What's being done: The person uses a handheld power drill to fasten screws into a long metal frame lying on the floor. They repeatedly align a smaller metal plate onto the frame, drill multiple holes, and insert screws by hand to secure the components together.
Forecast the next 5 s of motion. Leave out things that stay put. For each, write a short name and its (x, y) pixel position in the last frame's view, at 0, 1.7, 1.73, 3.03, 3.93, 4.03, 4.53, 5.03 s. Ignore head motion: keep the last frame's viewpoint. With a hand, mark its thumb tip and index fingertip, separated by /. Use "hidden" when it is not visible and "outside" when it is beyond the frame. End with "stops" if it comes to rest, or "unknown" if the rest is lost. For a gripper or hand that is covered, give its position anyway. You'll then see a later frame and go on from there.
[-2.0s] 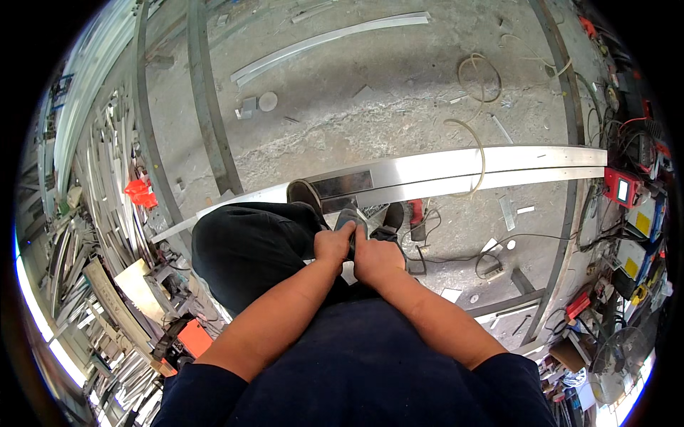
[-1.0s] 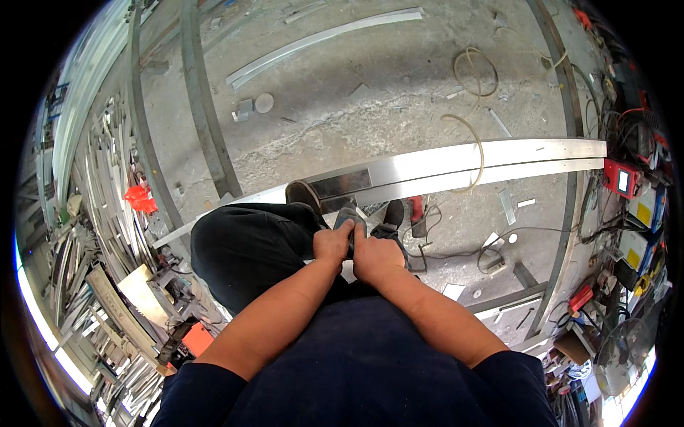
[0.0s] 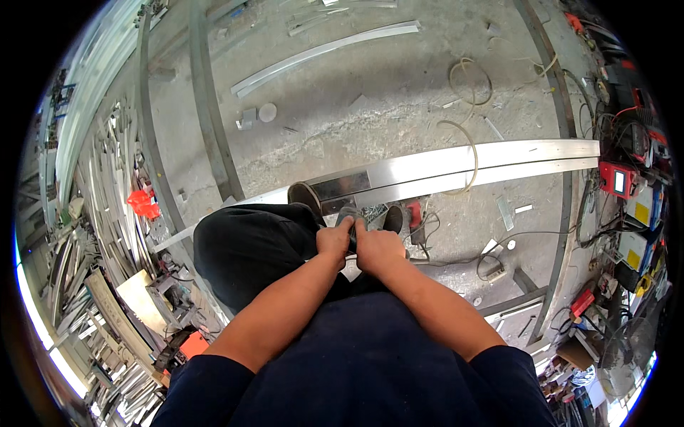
blue corded power drill: (351, 224) (392, 215) (405, 217) (460, 233) (460, 222) (461, 223) (476, 239) (484, 242)
left hand: (351, 217)/(348, 230) (387, 208)/(376, 219) (383, 203)/(373, 213) (351, 191)/(348, 173) (337, 178)/(329, 166) (307, 161)/(295, 150) (225, 261)/(213, 257) (305, 303)/(295, 298)
right hand: (366, 250)/(363, 225) (399, 254)/(410, 215) (407, 253)/(420, 216) (455, 269)/(464, 251) (460, 263)/(467, 243) (460, 263)/(466, 243) (479, 274)/(481, 255) (489, 278)/(491, 256)

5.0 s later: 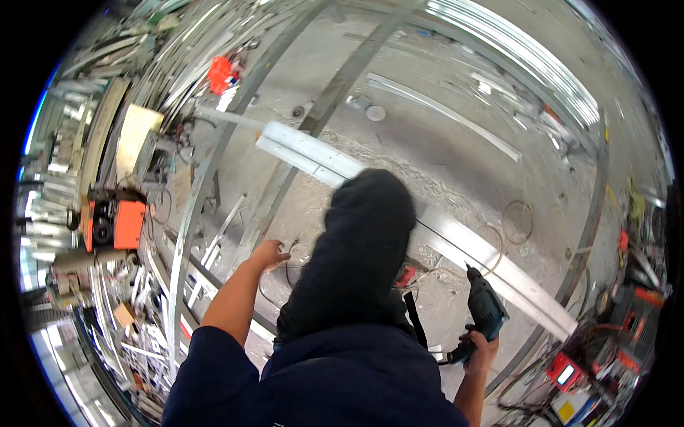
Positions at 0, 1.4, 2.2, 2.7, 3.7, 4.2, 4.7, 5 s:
blue corded power drill: (485, 305) (461, 301) (460, 305) (467, 300) (438, 237) (425, 217) stops
left hand: (287, 258)/(280, 248) (394, 207)/(403, 194) (396, 211)/(406, 198) (404, 138)/(407, 116) (454, 220)/(442, 227) (427, 210)/(418, 218) (425, 207)/(412, 215) (425, 210)/(407, 213)
right hand: (474, 333)/(481, 322) (448, 324)/(455, 316) (448, 325)/(454, 319) (453, 323)/(460, 313) (426, 265)/(448, 245) (413, 242)/(430, 224) (417, 236)/(433, 222) (418, 235)/(434, 221)

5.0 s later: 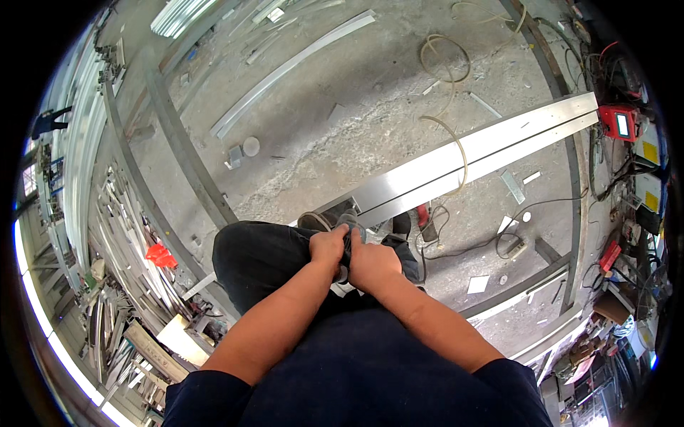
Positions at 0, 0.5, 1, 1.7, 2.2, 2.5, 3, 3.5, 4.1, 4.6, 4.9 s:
blue corded power drill: (348, 231) (347, 229) (349, 227) (351, 228) (348, 229) (349, 228) (352, 229) (354, 238) (471, 220) (464, 213) (180, 299)
left hand: (347, 223)/(342, 236) (345, 224)/(339, 233) (349, 219)/(342, 232) (347, 222)/(341, 232) (346, 222)/(339, 231) (345, 218)/(342, 232) (347, 219)/(343, 231) (351, 231)/(352, 241) (183, 340)/(177, 324) (254, 355)/(250, 346) (258, 330)/(263, 321)
right hand: (359, 267)/(361, 230) (356, 266)/(360, 228) (356, 264)/(362, 228) (355, 265)/(360, 228) (355, 265)/(359, 227) (356, 263)/(359, 226) (357, 262)/(360, 228) (372, 276)/(367, 233) (481, 248)/(478, 228) (504, 268)/(501, 224) (234, 341)/(173, 287)

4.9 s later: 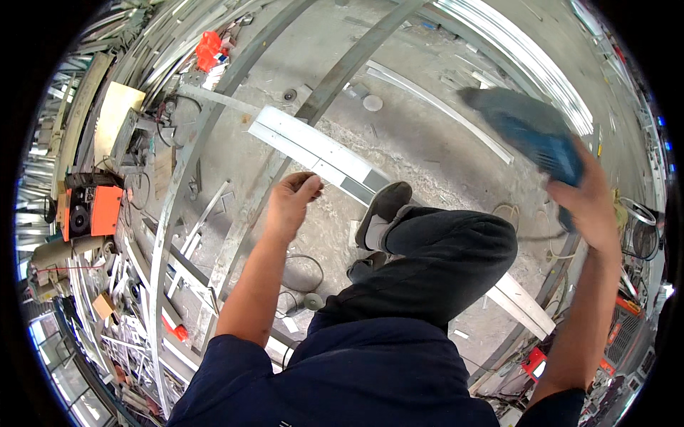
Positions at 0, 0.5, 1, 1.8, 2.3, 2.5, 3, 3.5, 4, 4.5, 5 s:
blue corded power drill: (531, 130) (352, 205) (354, 192) (350, 184) stops
left hand: (317, 179)/(319, 180) (342, 193)/(356, 202) (343, 192)/(354, 198) (349, 178)/(353, 185) stops
right hand: (549, 189)/(552, 138) (367, 219)/(351, 200) (373, 201)/(362, 184) (366, 189)/(360, 174) (369, 188)/(361, 175) (370, 188)/(361, 177) (370, 190)/(359, 176) (369, 190)/(359, 177) (369, 189)/(360, 176) (369, 188)/(360, 176) (374, 190)/(364, 176)

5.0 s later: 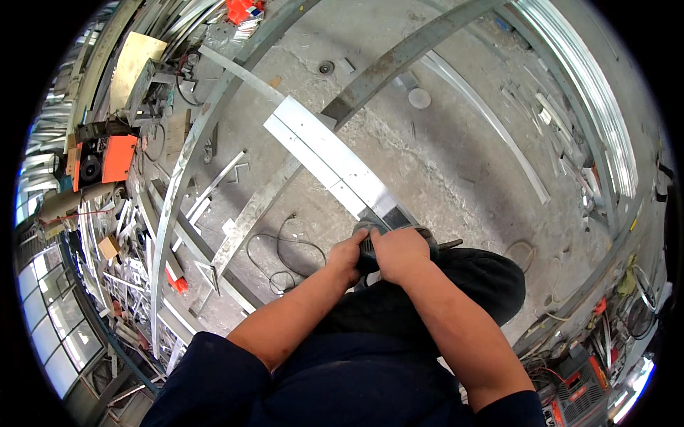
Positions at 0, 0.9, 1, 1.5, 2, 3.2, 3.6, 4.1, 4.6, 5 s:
blue corded power drill: (368, 239) (586, 305) (562, 343) (450, 380) (414, 377) (394, 380) stops
wide rectangular metal plate: (399, 218) (399, 218) (399, 218) (399, 218) (399, 218) (411, 226) stops
left hand: (363, 227)/(372, 231) (445, 239)/(436, 203) (383, 234)/(372, 214) (251, 221)/(239, 208) (343, 238)/(347, 221) (384, 242)/(395, 233) stops
right hand: (386, 259)/(381, 234) (561, 335)/(571, 318) (538, 366)/(545, 353) (434, 396)/(438, 389) (401, 395)/(408, 385) (379, 399)/(386, 392) (380, 398)/(387, 391) stops

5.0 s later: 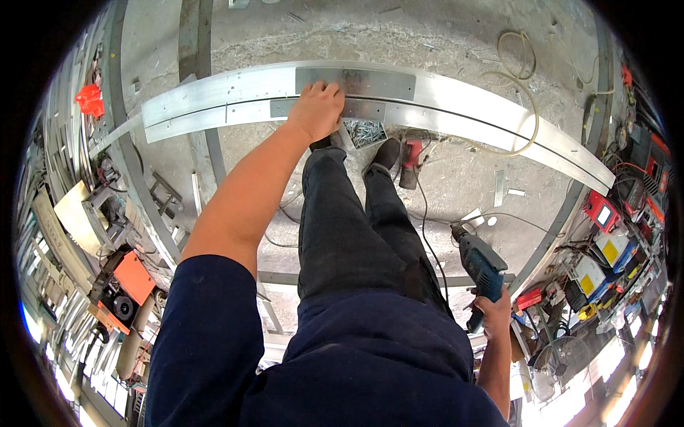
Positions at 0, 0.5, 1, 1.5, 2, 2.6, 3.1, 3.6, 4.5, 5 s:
blue corded power drill: (482, 265) (483, 263) (481, 261) (481, 262) (480, 260) (486, 243) (489, 241) (486, 244) (487, 241) (494, 240)
left hand: (336, 117)/(336, 100) (335, 117)/(337, 99) (336, 117)/(336, 100) (335, 118)/(336, 100) (335, 118)/(337, 101) (302, 115)/(302, 91) (271, 121)/(273, 100) (272, 121)/(273, 103) (305, 148)/(303, 138) (404, 290)/(406, 284)
right hand: (479, 299)/(482, 284) (480, 298)/(484, 282) (478, 297)/(482, 282) (477, 297)/(481, 281) (477, 297)/(481, 280) (484, 290)/(491, 270) (488, 286)/(493, 265) (485, 284)/(491, 265) (489, 283)/(492, 261) (492, 276)/(495, 256)

